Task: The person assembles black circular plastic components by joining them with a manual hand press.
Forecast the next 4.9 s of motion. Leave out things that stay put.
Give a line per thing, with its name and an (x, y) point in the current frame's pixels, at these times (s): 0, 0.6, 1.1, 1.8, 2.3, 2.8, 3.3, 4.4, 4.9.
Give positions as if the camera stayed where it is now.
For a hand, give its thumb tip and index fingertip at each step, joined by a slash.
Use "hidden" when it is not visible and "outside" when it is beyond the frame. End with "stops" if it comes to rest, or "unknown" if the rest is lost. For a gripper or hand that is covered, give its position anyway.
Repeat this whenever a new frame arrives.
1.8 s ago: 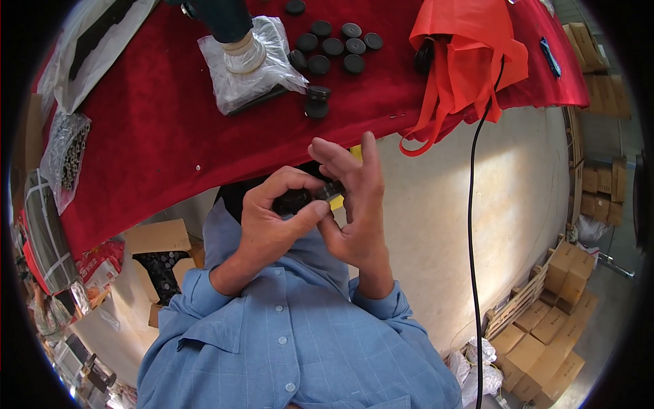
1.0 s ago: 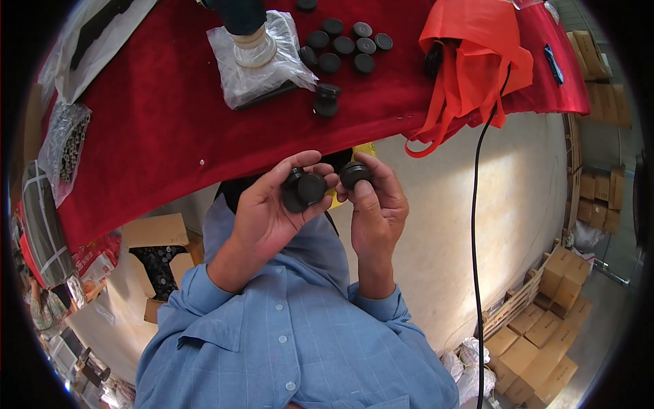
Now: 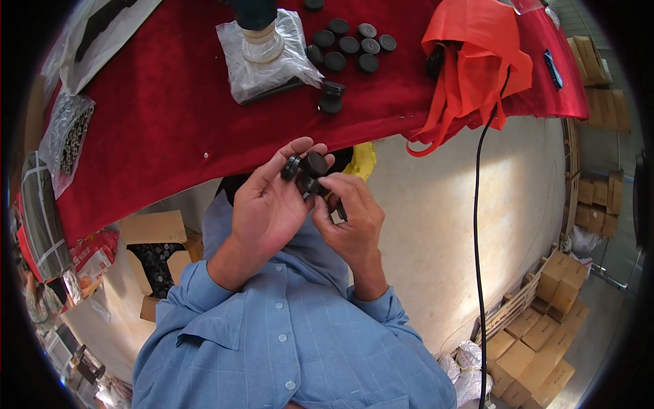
black plastic disc: (341, 211) (362, 212) (363, 213) (348, 219) (354, 194) hidden hidden hidden hidden
black plastic disc: (312, 186) (341, 191) (331, 196) (322, 202) (347, 183) hidden hidden hidden hidden
black plastic disc: (315, 164) (305, 205) (286, 198) (290, 208) (316, 177) hidden hidden hidden hidden
black plastic disc: (291, 168) (289, 204) hidden hidden hidden hidden hidden hidden hidden
black plastic disc: (333, 89) (333, 89) (333, 89) (333, 89) (333, 89) (333, 89) (331, 94) (319, 167) (287, 153)
black plastic disc: (331, 104) (331, 104) (331, 104) (331, 104) (331, 104) (331, 104) (339, 111) (350, 182) (336, 163)
left hand: (275, 154)/(308, 137) (294, 172)/(311, 172) (320, 202)/(320, 181) (315, 209)/(314, 194) (313, 164)/(319, 159) (307, 188)/(317, 186) (307, 136)/(312, 115) (311, 172)/(309, 154) (282, 153)/(289, 136)
right hand: (319, 199)/(324, 179) (341, 204)/(349, 183) (334, 202)/(345, 178) (322, 209)/(328, 198) (362, 184)/(355, 175) (374, 158)/(379, 143) (330, 106)/(337, 83) (317, 172)/(325, 148) (329, 173)/(338, 130)

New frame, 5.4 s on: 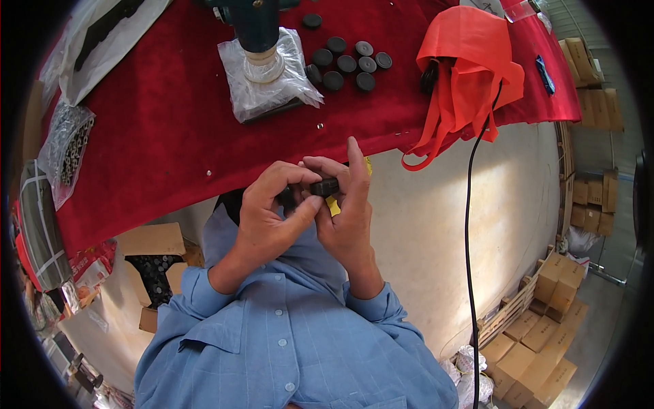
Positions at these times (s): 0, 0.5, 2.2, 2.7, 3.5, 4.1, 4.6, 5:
black plastic disc: (286, 197) (286, 201) (309, 179) (325, 195) hidden hidden hidden hidden
black plastic disc: (324, 187) (320, 190) (293, 207) (291, 208) hidden hidden hidden hidden
black plastic disc: (365, 82) (365, 82) (365, 82) (365, 82) (365, 82) (376, 108) (372, 109) (370, 129)
black plastic disc: (313, 74) (313, 74) (313, 74) (313, 74) (313, 74) (313, 74) (319, 99) (326, 126)
black plastic disc: (332, 81) (332, 81) (332, 81) (332, 81) (332, 81) (332, 91) (343, 99) (343, 99)
black plastic disc: (367, 64) (367, 64) (367, 64) (367, 64) (367, 64) (368, 90) stops
black plastic disc: (363, 48) (363, 48) (363, 48) (363, 48) (363, 48) (380, 79) (377, 73) (377, 73)
left hand: (314, 201)/(314, 178) (315, 201)/(313, 177) (296, 177)/(306, 159) (314, 200)/(315, 186) (331, 210)/(341, 204) (318, 125)/(327, 103) (317, 90)/(328, 76) (319, 119)/(331, 110)
right hand: (313, 190)/(353, 140) (321, 201)/(331, 180) (304, 194)/(320, 170) (325, 200)/(332, 191) (364, 86)/(388, 62) (382, 84)/(390, 69) (363, 114)/(381, 94) (364, 143)/(386, 107)

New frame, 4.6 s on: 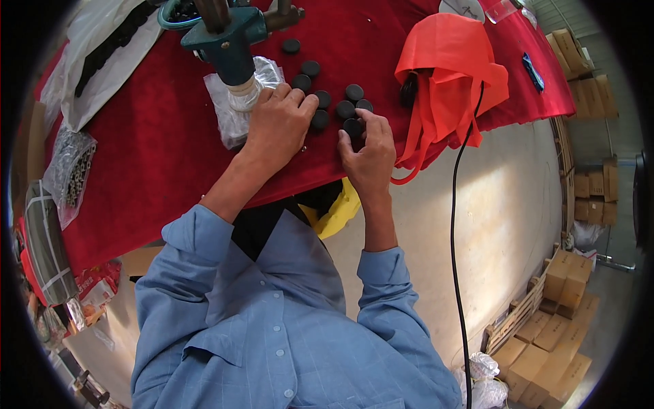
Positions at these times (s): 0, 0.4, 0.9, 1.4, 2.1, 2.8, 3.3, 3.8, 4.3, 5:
black plastic disc: (353, 128) (347, 149) (321, 182) (323, 199) (337, 218) hidden hidden hidden hidden hidden
black plastic disc: (297, 124) (303, 150) (294, 179) (285, 212) (309, 204) (353, 202) hidden hidden hidden hidden
black plastic disc: (319, 120) (319, 120) (319, 120) (319, 120) (319, 120) (319, 120) (324, 124) (329, 138) (326, 193) (267, 182)
left hand: (299, 113)/(309, 99) (299, 143)/(309, 133) (306, 185)/(315, 176) (311, 207)/(308, 190) (298, 224)/(309, 168) (289, 201)/(291, 184) (323, 135)/(321, 113) (325, 146)/(328, 129) (317, 198)/(318, 179) (274, 181)/(281, 163)
right hand: (345, 133)/(361, 112) (343, 162)/(363, 125) (320, 202)/(342, 152) (324, 205)/(329, 186) (306, 210)/(314, 192) (349, 200)/(346, 188) (336, 191)/(339, 181) (353, 191)/(357, 180) (334, 198)/(341, 180) (364, 120)/(379, 96)

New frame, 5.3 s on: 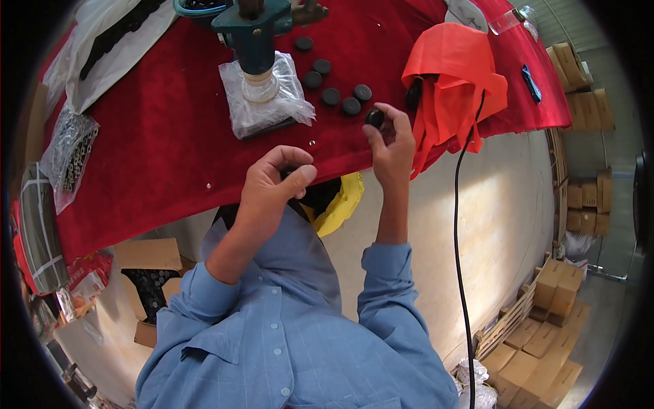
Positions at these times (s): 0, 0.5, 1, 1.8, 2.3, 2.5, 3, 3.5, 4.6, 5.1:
black plastic disc: (288, 172) (295, 206) (287, 219) (286, 196) hidden hidden hidden (278, 200) hidden hidden
black plastic disc: (374, 118) (334, 185) (330, 199) (291, 178) hidden hidden hidden hidden hidden hidden
black plastic disc: (350, 106) (350, 106) (350, 106) (350, 106) (329, 153) (327, 176) (334, 208) (286, 165) hidden hidden
black plastic disc: (362, 93) (362, 93) (362, 93) (362, 93) (362, 93) (362, 93) (362, 93) (362, 93) (317, 166) (321, 176)
left hand: (311, 171)/(308, 158) (326, 196)/(324, 175) (322, 202)/(318, 188) (275, 152)/(291, 165) (326, 166)/(318, 153) (321, 183)/(317, 162) (329, 213)/(326, 188) (271, 151)/(299, 147) (308, 176)/(310, 155) (310, 186)/(308, 167)
right hand: (364, 130)/(376, 108) (332, 200)/(348, 167) (325, 201)/(336, 187) (350, 116)/(363, 102) (324, 159)/(345, 126) (323, 190)/(352, 154) (329, 211)/(342, 187) (350, 119)/(361, 98) (322, 183)/(329, 146) (319, 177)/(323, 161)

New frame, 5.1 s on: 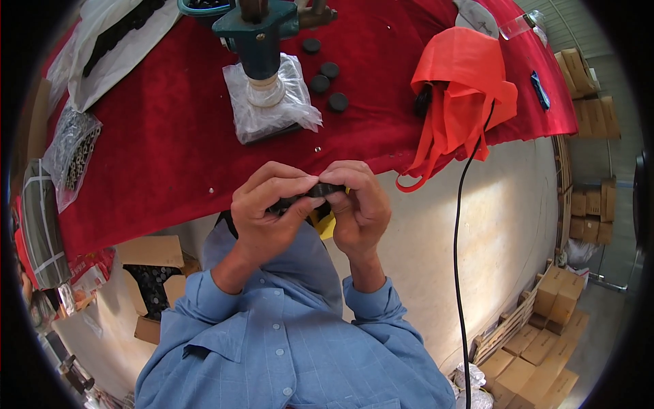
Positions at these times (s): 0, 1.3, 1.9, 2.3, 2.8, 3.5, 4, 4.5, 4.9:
black plastic disc: (338, 102) (324, 183) hidden hidden hidden hidden hidden hidden hidden
black plastic disc: (320, 84) (320, 84) (320, 84) (320, 84) (326, 104) (334, 129) (347, 125) (338, 200) (318, 208)
black plastic disc: (329, 71) (329, 71) (329, 71) (329, 71) hidden hidden hidden hidden (358, 214)
black plastic disc: (311, 46) (311, 46) (311, 46) (311, 46) hidden hidden hidden (379, 172) (359, 197)
left hand: (313, 197)/(311, 178) (316, 190)/(317, 182) (315, 190)/(319, 201) (308, 209)/(319, 213) (302, 223)/(313, 222) (323, 201)/(333, 203) (322, 177)/(334, 177) (331, 193)/(349, 176) (310, 200)/(324, 187)
right hand: (321, 189)/(326, 173) (334, 190)/(328, 169) (359, 213)/(361, 199) (401, 173)/(401, 160) (281, 45)/(279, 26) (323, 125)/(343, 117) (337, 112)/(352, 117) (367, 148)/(352, 156) (371, 193)/(362, 175)

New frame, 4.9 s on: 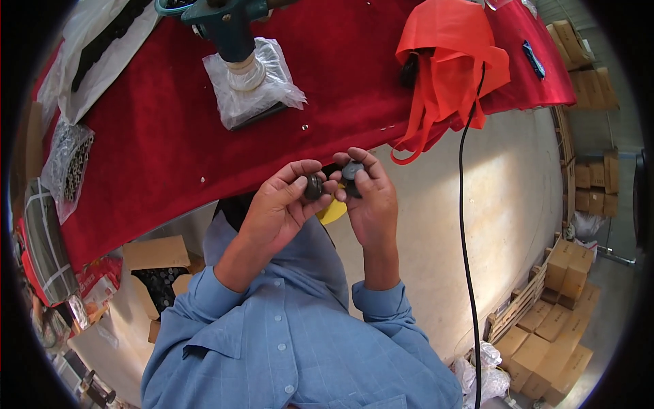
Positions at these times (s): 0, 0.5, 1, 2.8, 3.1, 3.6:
black plastic disc: (312, 186) (305, 195) (297, 205) (295, 214) (294, 217) hidden
black plastic disc: (354, 189) (360, 200) (356, 210) (327, 204) (341, 198) hidden
black plastic disc: (353, 171) (346, 180) (335, 197) hidden (304, 201) hidden
left hand: (302, 178)/(316, 164) (309, 186)/(313, 168) (325, 204)/(321, 187) (321, 213)/(318, 198) (300, 191)/(308, 188) (292, 198)/(301, 188)
right hand: (364, 166)/(355, 149) (346, 189)/(343, 163) (333, 199)/(335, 181) (329, 210)/(334, 194) (346, 198)/(344, 189) (354, 206)/(356, 196)

